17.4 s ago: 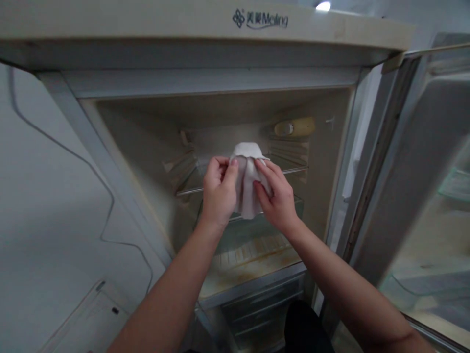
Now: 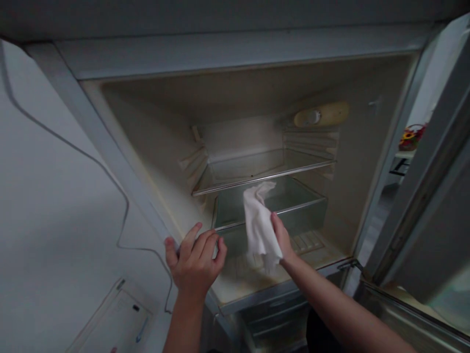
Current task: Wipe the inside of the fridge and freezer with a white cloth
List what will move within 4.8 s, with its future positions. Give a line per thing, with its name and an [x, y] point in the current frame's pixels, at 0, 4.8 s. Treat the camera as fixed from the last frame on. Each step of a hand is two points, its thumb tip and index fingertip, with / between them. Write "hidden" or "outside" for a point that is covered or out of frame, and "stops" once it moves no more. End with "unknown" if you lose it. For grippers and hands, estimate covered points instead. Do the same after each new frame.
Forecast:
left hand: [217, 241]/[220, 238] [219, 242]/[216, 248]

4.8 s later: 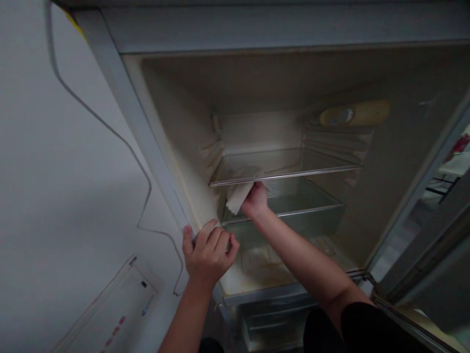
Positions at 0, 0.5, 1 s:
white cloth: [241, 191] [302, 250] [311, 252]
left hand: [232, 234]/[229, 240] [271, 246]/[270, 240] [303, 243]/[294, 247]
right hand: [247, 175]/[236, 169] [305, 251]/[295, 248] [305, 264]/[287, 257]

